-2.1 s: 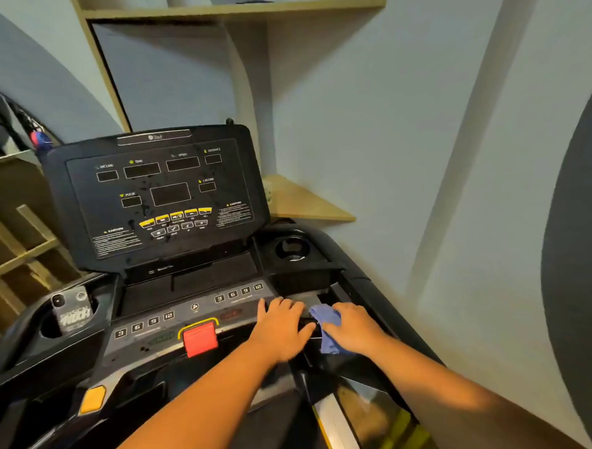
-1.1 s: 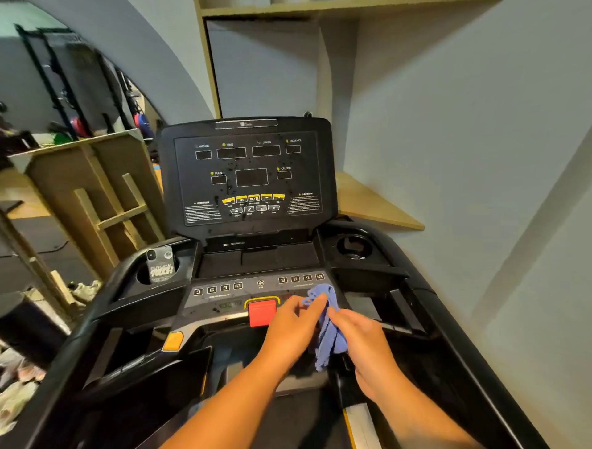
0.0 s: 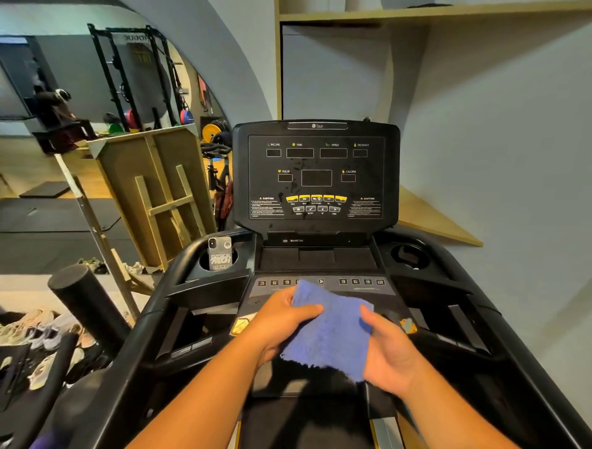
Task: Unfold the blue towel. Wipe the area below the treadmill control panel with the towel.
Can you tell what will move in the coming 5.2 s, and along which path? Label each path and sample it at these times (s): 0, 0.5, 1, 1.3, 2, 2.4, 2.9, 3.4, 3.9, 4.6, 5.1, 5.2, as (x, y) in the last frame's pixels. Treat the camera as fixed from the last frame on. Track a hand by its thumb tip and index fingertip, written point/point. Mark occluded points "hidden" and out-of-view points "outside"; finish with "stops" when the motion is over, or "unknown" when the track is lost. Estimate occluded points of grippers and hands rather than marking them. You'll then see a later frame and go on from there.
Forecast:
blue towel: (331, 330) (376, 284) (366, 296) (359, 289) (368, 289) (369, 289) (371, 284) (374, 284) (370, 295) (369, 289) (347, 287) (304, 291)
left hand: (322, 308)/(322, 300) (211, 301)/(219, 299) (218, 312)/(223, 323) (221, 312)/(226, 324) (222, 312)/(226, 325) (223, 313)/(225, 328) stops
right hand: (349, 307)/(329, 309) (384, 284)/(382, 282) (366, 334)/(362, 297) (337, 317)/(344, 286) (349, 317)/(356, 286) (332, 314)/(351, 275) (345, 298)/(358, 273) (347, 295)/(359, 273) (370, 339)/(362, 288) (346, 300)/(358, 275) (320, 300)/(334, 275) (282, 315)/(288, 285)

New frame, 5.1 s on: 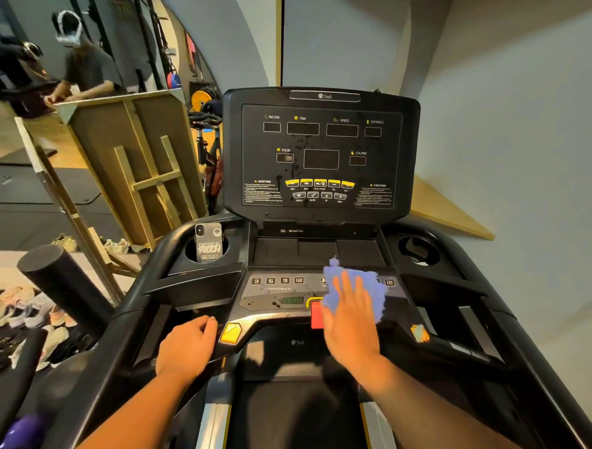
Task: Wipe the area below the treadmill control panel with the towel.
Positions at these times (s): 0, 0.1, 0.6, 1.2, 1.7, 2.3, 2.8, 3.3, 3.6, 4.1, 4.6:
blue towel: (353, 289) (305, 293) (287, 293) (264, 300) (267, 298) (293, 295) (298, 299) (322, 295) (393, 286) (263, 306) (253, 319)
right hand: (323, 303)/(339, 274) (280, 322)/(287, 286) (260, 319)/(269, 285) (255, 339)/(247, 302) (264, 330)/(256, 295) (292, 330)/(285, 295) (282, 332)/(282, 297) (303, 323)/(305, 287) (375, 303)/(386, 280) (262, 339)/(253, 304) (253, 357)/(239, 323)

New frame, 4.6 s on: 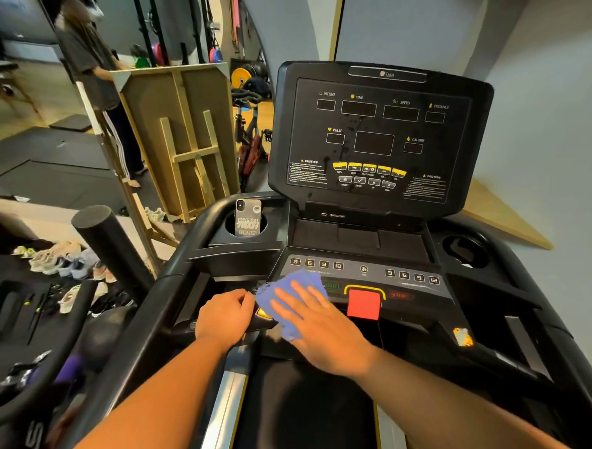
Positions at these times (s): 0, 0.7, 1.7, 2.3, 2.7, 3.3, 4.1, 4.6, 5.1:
blue towel: (290, 298) (320, 261) (392, 270) (378, 276) (433, 267) (429, 273) (434, 301) (423, 287) (351, 287)
right hand: (288, 335)/(276, 300) (296, 281)/(303, 251) (366, 279)/(379, 257) (360, 299)/(361, 267) (417, 277)/(424, 252) (416, 283)/(428, 260) (419, 319)/(417, 285) (401, 306)/(403, 274) (341, 314)/(341, 280)

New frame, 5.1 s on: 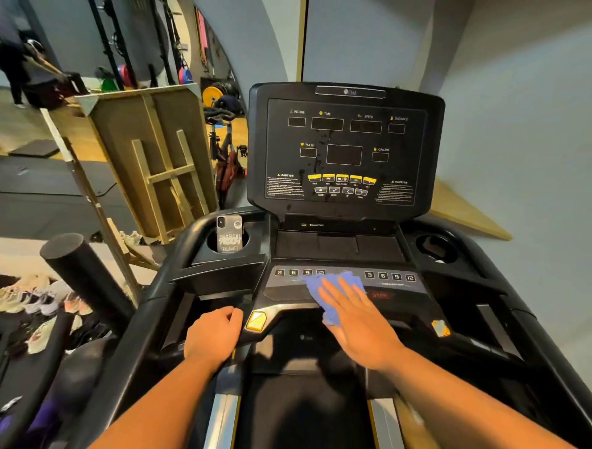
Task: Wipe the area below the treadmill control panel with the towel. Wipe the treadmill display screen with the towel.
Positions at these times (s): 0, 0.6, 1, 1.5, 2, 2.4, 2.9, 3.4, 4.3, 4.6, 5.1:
blue towel: (334, 292) (311, 297) (279, 290) (407, 286) (381, 281) (303, 281) (373, 278) (326, 279) (330, 250) (377, 116) (327, 158)
left hand: (232, 309)/(232, 331) (233, 310)/(235, 327) (234, 312)/(233, 330) (235, 310)/(237, 327) (235, 311)/(237, 329) (235, 310)/(235, 329) (243, 292)/(251, 307) (245, 265)/(245, 258) (256, 236)/(244, 257) stops
right hand: (327, 319)/(325, 286) (304, 327)/(300, 294) (263, 320)/(264, 285) (379, 286)/(398, 278) (371, 299)/(369, 271) (283, 302)/(286, 271) (351, 294)/(355, 275) (311, 301)/(310, 279) (330, 239)/(327, 251) (370, 105)/(365, 122) (329, 183)/(318, 156)

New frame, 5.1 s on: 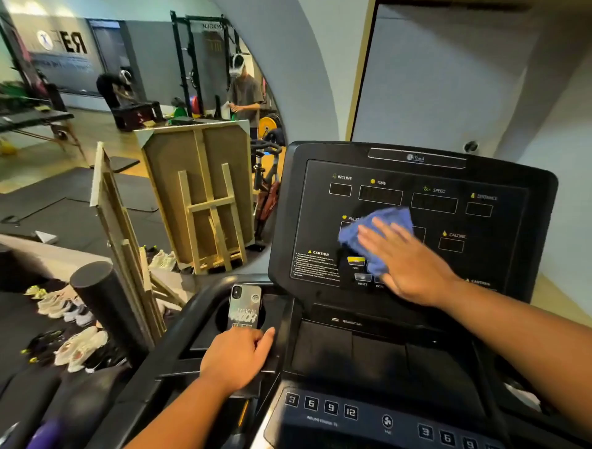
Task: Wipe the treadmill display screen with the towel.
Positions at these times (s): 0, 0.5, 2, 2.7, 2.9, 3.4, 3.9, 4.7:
blue towel: (376, 236) (342, 256) (323, 261) (321, 163) (293, 223) (343, 249) (396, 216) (447, 195)
right hand: (375, 269)/(363, 233) (344, 287)/(329, 255) (329, 292)/(311, 263) (304, 191)/(302, 155) (290, 260)/(273, 230) (340, 283)/(328, 250) (377, 249)/(373, 212) (427, 219)/(435, 186)

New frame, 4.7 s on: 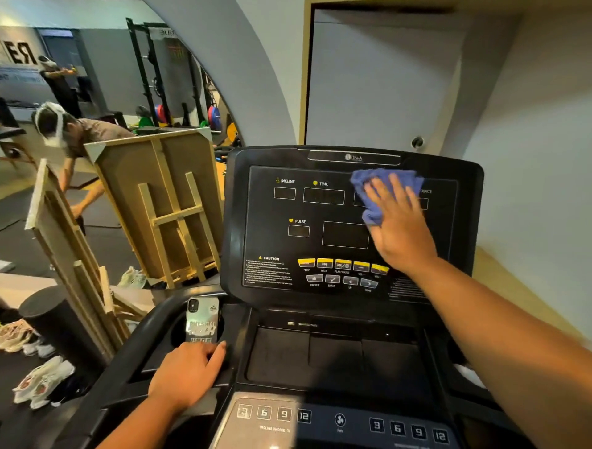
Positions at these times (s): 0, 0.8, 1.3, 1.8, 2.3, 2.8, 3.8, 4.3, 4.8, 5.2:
blue towel: (385, 192) (388, 247) (412, 241) (337, 291) (348, 295) (312, 290) (331, 220) (335, 206) (298, 185) (264, 171)
right hand: (369, 216)/(374, 183) (373, 278)/(369, 240) (395, 271)/(393, 235) (339, 322)/(318, 299) (351, 326)/(332, 297) (318, 318)/(300, 289) (318, 250)/(315, 218) (317, 233)/(317, 201) (279, 218)/(277, 182) (256, 201)/(250, 166)

